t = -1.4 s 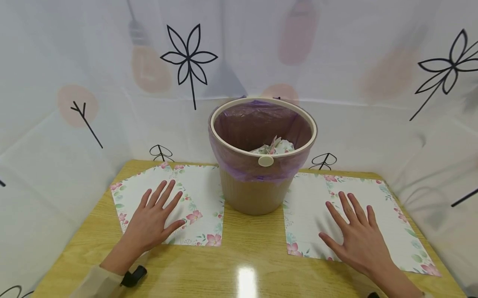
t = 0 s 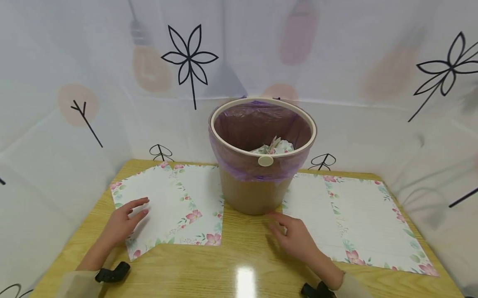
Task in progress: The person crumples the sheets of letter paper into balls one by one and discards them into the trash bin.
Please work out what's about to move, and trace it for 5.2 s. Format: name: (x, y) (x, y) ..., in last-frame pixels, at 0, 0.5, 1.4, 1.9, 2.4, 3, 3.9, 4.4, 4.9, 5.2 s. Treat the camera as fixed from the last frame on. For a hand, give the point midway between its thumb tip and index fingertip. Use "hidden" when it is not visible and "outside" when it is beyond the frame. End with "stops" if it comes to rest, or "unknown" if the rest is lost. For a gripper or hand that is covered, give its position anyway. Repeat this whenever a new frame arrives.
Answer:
floral-bordered letter paper: (153, 204) (153, 204) (153, 204) (153, 204) (155, 204) (167, 191) (171, 187) (174, 188) (179, 191) (181, 186)
left hand: (153, 205) (156, 212) (157, 217) (154, 216) (159, 215) (175, 203) (179, 194) (186, 196) (191, 198) (194, 198)
right hand: (275, 222) (230, 223) (193, 209) (191, 213) (193, 212) (189, 205) (191, 199) (194, 202) (200, 204) (202, 205)

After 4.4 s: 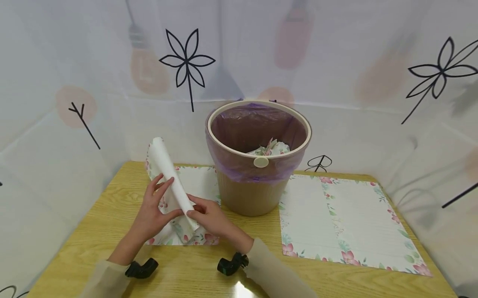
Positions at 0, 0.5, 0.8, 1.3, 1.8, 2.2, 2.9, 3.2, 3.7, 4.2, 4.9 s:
floral-bordered letter paper: (171, 189) (176, 192) (178, 187) (185, 184) (188, 187) (180, 181) (173, 174) (179, 175) (194, 188) (195, 192) (190, 195)
left hand: (183, 197) (188, 199) (191, 199) (192, 198) (195, 202) (196, 200) (195, 195) (194, 196) (196, 201) (195, 205) (198, 195)
right hand: (191, 203) (197, 205) (199, 206) (202, 204) (201, 197) (199, 199) (201, 199) (202, 200) (204, 199) stops

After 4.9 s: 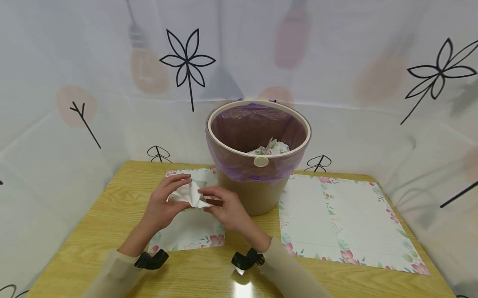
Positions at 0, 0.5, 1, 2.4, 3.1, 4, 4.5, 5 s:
floral-bordered letter paper: (190, 195) (193, 197) (193, 196) (194, 203) (194, 204) (199, 203) (195, 201) (194, 200)
left hand: (198, 195) (199, 198) (199, 198) (204, 202) stops

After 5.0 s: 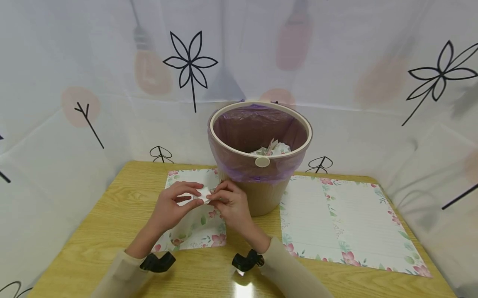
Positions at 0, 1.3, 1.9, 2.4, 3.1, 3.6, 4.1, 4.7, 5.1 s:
floral-bordered letter paper: (196, 199) (200, 195) (196, 195) (193, 186) (200, 194) (200, 193) (201, 193) (200, 196) (198, 192)
left hand: (207, 200) (208, 194) (206, 197) (196, 194) (204, 205) (207, 203) (204, 200) (203, 199) (197, 197)
right hand: (214, 201) (215, 198) (212, 200) (211, 190) (210, 196) (211, 199) (212, 198) (212, 197) (211, 192)

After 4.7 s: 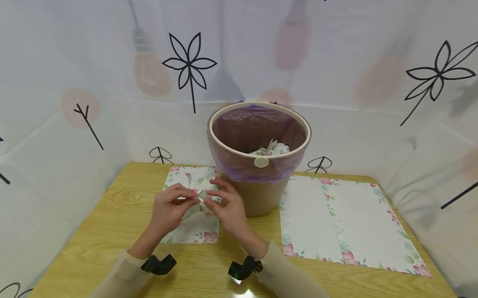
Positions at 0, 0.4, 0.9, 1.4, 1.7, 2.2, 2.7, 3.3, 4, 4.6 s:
floral-bordered letter paper: (199, 196) (197, 192) (197, 197) (198, 198) (195, 197) (194, 196) (194, 195) (196, 197) (197, 202) (200, 206)
right hand: (211, 198) (211, 193) (208, 195) (208, 196) (210, 197) (210, 200) (209, 199) (210, 198) (209, 208) (208, 205)

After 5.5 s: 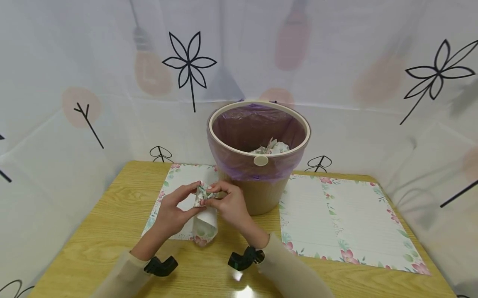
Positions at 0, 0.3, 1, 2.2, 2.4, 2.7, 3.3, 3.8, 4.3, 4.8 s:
floral-bordered letter paper: (204, 211) (201, 213) (197, 209) (199, 199) (197, 201) (193, 203) (195, 197) stops
left hand: (208, 197) (205, 194) (200, 194) (199, 196) (199, 200) (193, 201) (188, 186) (193, 191) stops
right hand: (210, 199) (209, 198) (208, 192) (216, 190) (214, 190) (213, 192) (217, 186) (217, 187) (211, 195) (207, 197)

